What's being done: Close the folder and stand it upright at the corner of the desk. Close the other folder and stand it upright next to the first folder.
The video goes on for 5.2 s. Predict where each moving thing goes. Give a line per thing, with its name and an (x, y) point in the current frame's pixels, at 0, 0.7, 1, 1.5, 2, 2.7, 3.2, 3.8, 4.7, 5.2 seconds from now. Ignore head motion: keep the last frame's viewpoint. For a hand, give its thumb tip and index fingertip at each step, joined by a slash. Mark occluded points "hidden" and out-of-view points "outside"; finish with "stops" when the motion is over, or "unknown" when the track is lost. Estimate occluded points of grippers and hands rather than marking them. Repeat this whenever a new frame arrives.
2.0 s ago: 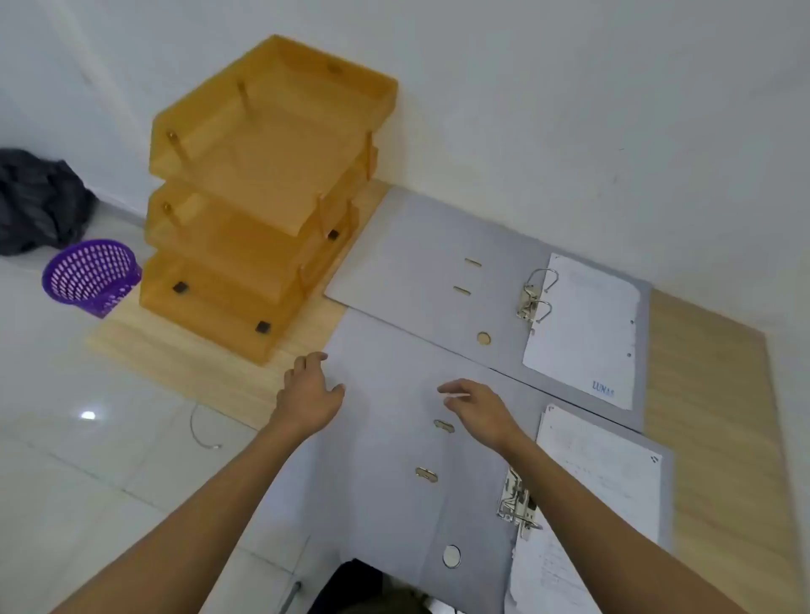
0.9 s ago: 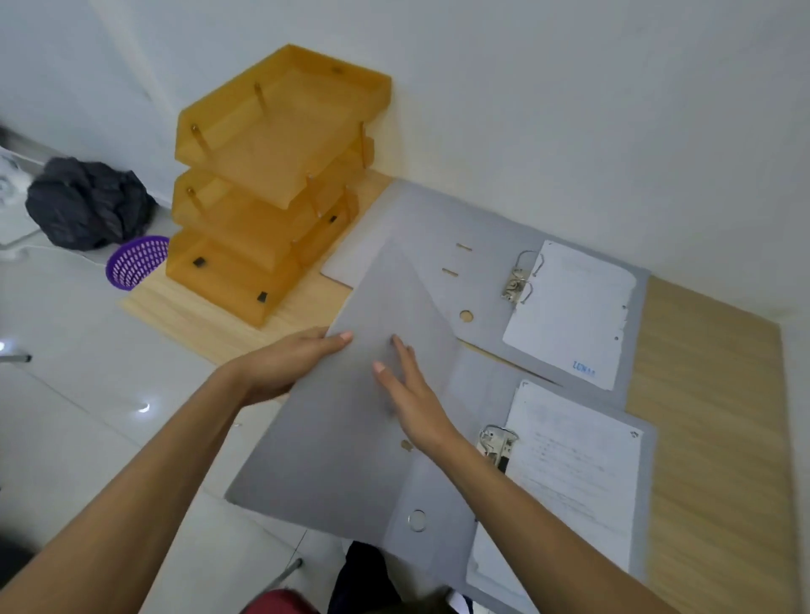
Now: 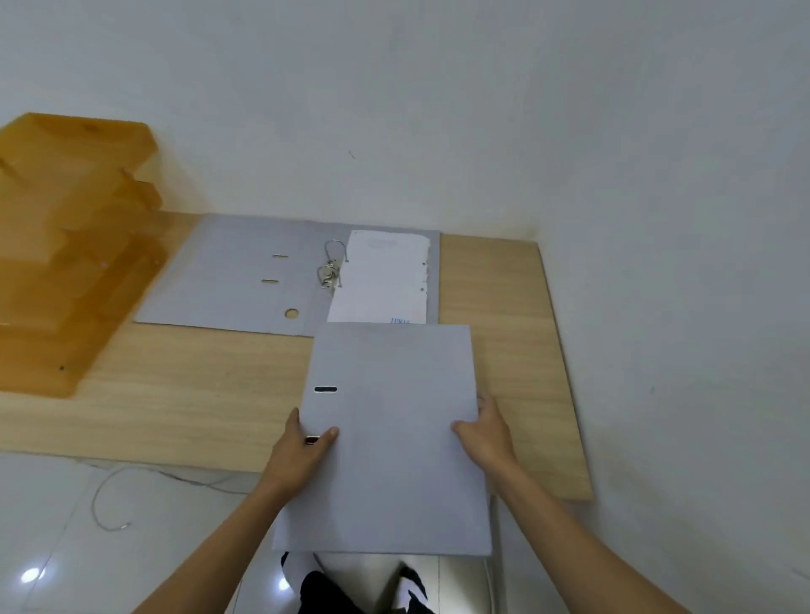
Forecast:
grey lever arch folder: (390, 437) (385, 446) (410, 419) (443, 338) (541, 288) (585, 244) (576, 234) (588, 228) stops
grey lever arch folder: (301, 276) (301, 276) (301, 276) (301, 276) (301, 276) (301, 276) (301, 276) (301, 276) (301, 276) (318, 285)
left hand: (337, 429)/(310, 409) (341, 411)/(330, 424) (366, 358)/(398, 378) (448, 358)/(461, 324) (526, 342)/(518, 258) (584, 287)/(569, 220) (582, 276)/(566, 215) (486, 289)/(491, 281) (216, 309)/(225, 305) (181, 299)/(176, 288)
right hand: (455, 428)/(462, 394) (402, 462)/(417, 425) (421, 391)/(446, 381) (432, 298)/(476, 269) (534, 330)/(554, 297) (580, 303)/(589, 286) (569, 312)/(593, 278) (512, 300)/(510, 289) (273, 296)/(269, 297) (239, 312)/(253, 284)

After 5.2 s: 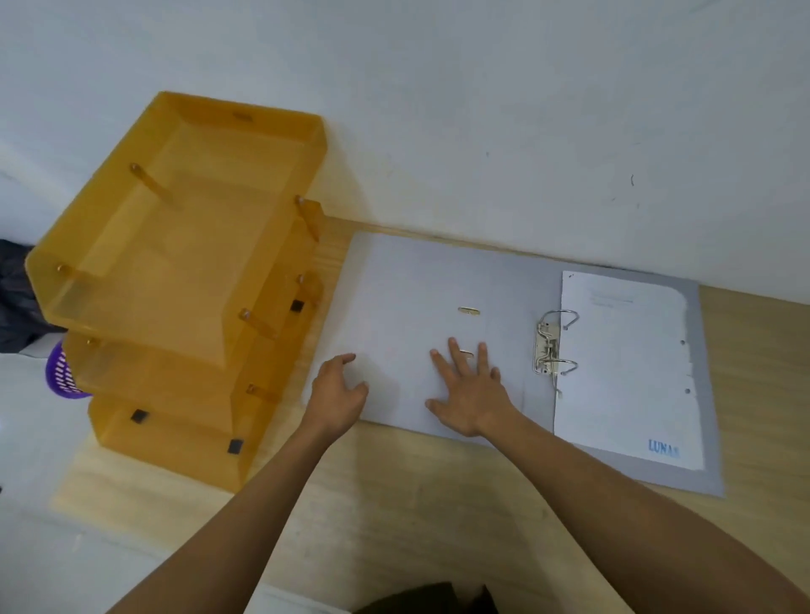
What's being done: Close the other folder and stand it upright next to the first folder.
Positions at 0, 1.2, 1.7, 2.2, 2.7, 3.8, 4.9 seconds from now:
grey lever arch folder: (516, 352) (533, 409) (567, 394) (596, 417) (590, 420) (746, 392) outside
left hand: (362, 383)/(349, 356) (372, 338)/(423, 332) (572, 409)/(533, 365) (570, 458)/(525, 414) (572, 472)/(524, 424) outside outside
right hand: (428, 399)/(437, 350) (400, 363)/(412, 320) (626, 366)/(618, 335) (696, 482)/(731, 434) (619, 493)/(621, 426) outside outside

